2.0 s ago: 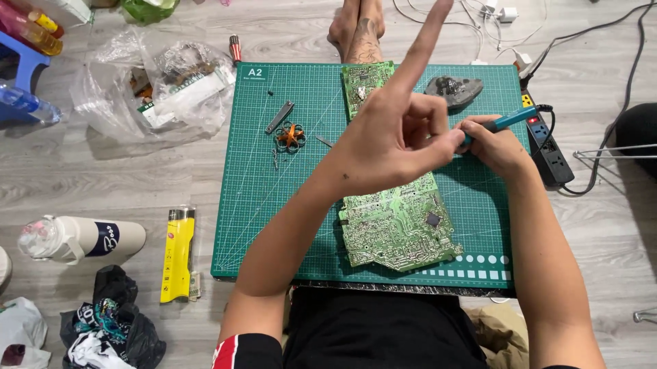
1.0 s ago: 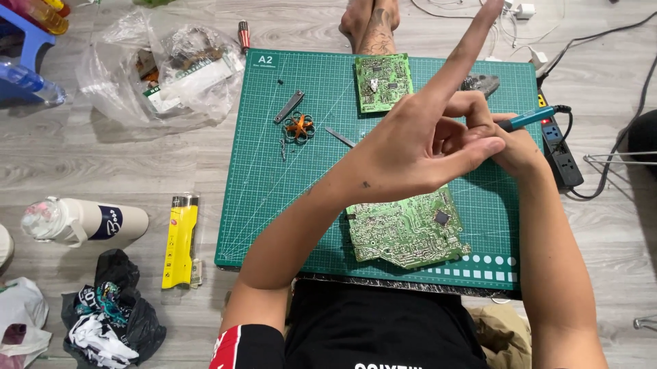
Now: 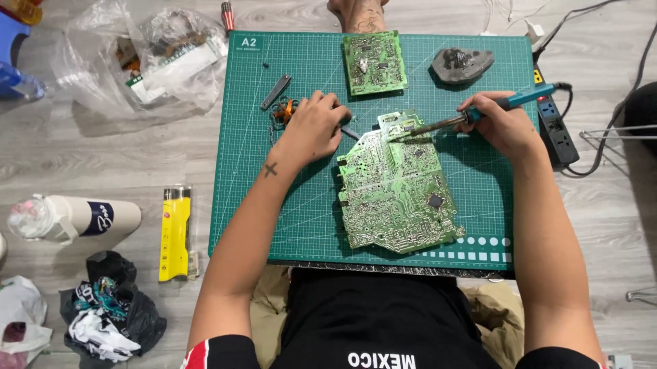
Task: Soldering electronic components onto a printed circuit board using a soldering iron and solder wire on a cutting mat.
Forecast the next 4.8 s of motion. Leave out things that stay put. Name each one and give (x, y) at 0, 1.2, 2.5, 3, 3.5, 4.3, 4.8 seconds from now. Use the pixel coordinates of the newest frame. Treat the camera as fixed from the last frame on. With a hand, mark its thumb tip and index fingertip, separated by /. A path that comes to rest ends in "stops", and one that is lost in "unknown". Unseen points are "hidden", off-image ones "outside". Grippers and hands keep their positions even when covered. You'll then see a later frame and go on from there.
metal tweezers: (349, 132) (343, 127) (359, 116) (360, 117) (362, 115) (365, 122) (360, 123)
left hand: (337, 130)/(342, 117) (345, 132)/(343, 108) (362, 128)/(377, 106) (363, 126)/(378, 113) (366, 128)/(375, 114) (370, 126)/(371, 122) (367, 130)/(366, 124)

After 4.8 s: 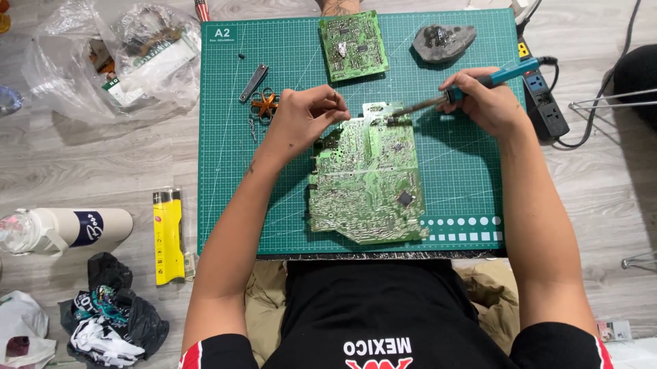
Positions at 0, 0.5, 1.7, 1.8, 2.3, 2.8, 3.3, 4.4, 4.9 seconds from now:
large green circuit board: (368, 175) (380, 173) stops
metal tweezers: (339, 109) (340, 108) (338, 130) (335, 135) (335, 135) (335, 127) (341, 127) (344, 130) (341, 121)
left hand: (346, 116)/(344, 110) (347, 115)/(348, 104) (352, 115)/(357, 88) (348, 110)/(351, 80) (349, 111)/(353, 104) (351, 132)/(355, 124) (351, 139)/(360, 127) (355, 141)/(362, 132) (353, 133)/(357, 125)

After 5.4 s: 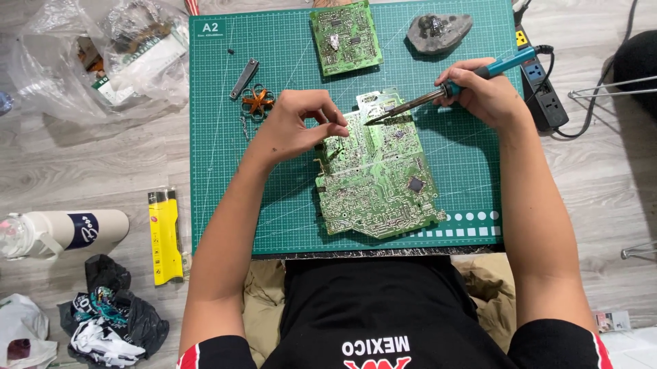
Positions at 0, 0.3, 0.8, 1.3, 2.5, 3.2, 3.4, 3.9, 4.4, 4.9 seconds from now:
large green circuit board: (375, 167) (375, 167) (375, 167) (375, 167) (375, 167) (375, 167) (375, 167) (375, 167) (385, 158) (383, 158)
metal tweezers: (336, 127) (341, 127) (345, 123) (341, 125) (342, 124) (341, 126) (339, 120) (348, 129) (356, 128) (357, 126)
left hand: (351, 131)/(343, 126) (356, 130)/(340, 130) (358, 125)/(341, 124) (353, 119)/(337, 123) (354, 133)/(344, 128) (351, 137)/(353, 133) (348, 134)/(350, 132) (354, 135)/(347, 136) (362, 138)/(351, 135) (368, 127)/(351, 134)

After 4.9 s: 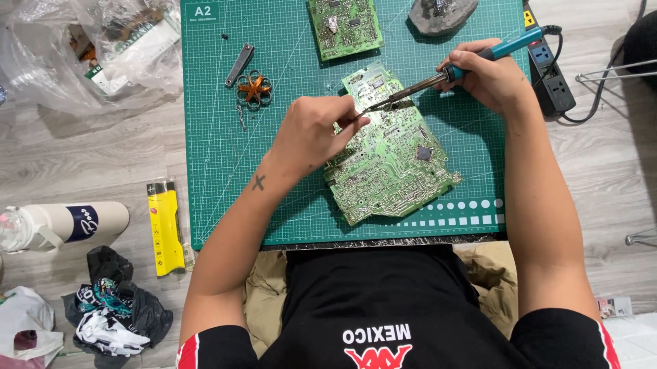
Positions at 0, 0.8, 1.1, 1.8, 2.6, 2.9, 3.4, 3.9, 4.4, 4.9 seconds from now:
metal tweezers: (355, 118) (343, 105) (332, 89) (329, 85) (340, 93) stops
left hand: (366, 118)/(349, 126) (359, 109)/(343, 114) (350, 101)/(332, 105) (343, 97)/(335, 93) (348, 92)/(334, 103) (343, 87)/(330, 102) (343, 86)/(330, 99) (348, 89)/(334, 91) (321, 96)/(310, 27) (348, 100)/(344, 71)

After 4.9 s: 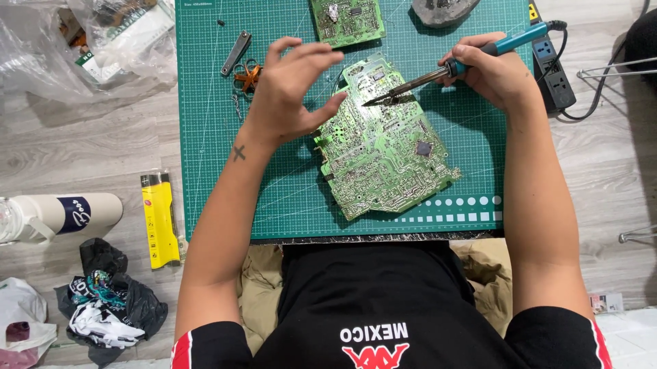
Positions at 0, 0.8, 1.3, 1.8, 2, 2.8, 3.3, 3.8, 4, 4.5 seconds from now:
large green circuit board: (381, 144) (381, 144) (381, 144) (381, 144) (381, 144) (358, 159) (365, 154) (383, 149) stops
metal tweezers: (337, 83) (326, 67) (324, 65) (328, 66) (331, 69) (338, 77) (329, 72) (332, 77) (328, 76) (325, 72)
left hand: (349, 90)/(345, 60) (340, 70)/(347, 69) (344, 80)/(340, 65) (346, 82)/(342, 61) (347, 83)/(345, 65) (348, 90)/(350, 80) (347, 83)/(343, 77) (345, 87)/(343, 79) (344, 84)/(342, 76) (342, 82)/(341, 70)

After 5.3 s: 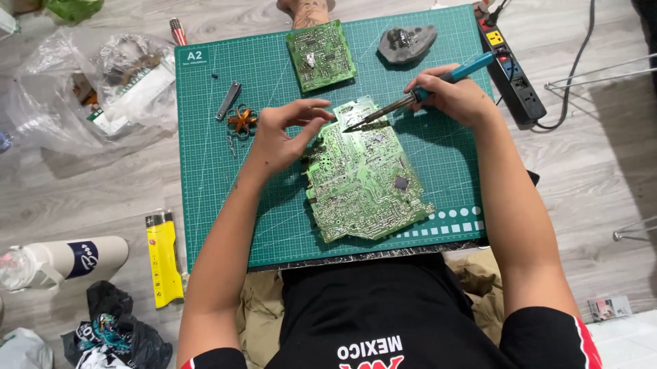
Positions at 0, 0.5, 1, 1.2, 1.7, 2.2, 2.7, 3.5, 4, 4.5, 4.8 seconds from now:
metal tweezers: (317, 133) (310, 148) (316, 141) (321, 131) (320, 129) (308, 119) (310, 129) (313, 129) (311, 128) (312, 122) (313, 122)
left hand: (324, 123)/(330, 101) (315, 119)/(314, 83) (336, 142)/(338, 131) (332, 136)/(334, 125) (330, 133)/(333, 127) (320, 122)/(322, 111) (315, 120)/(322, 108) (312, 125)/(324, 108) (310, 126)/(323, 108) (320, 125)/(324, 111) (322, 128)/(324, 119)

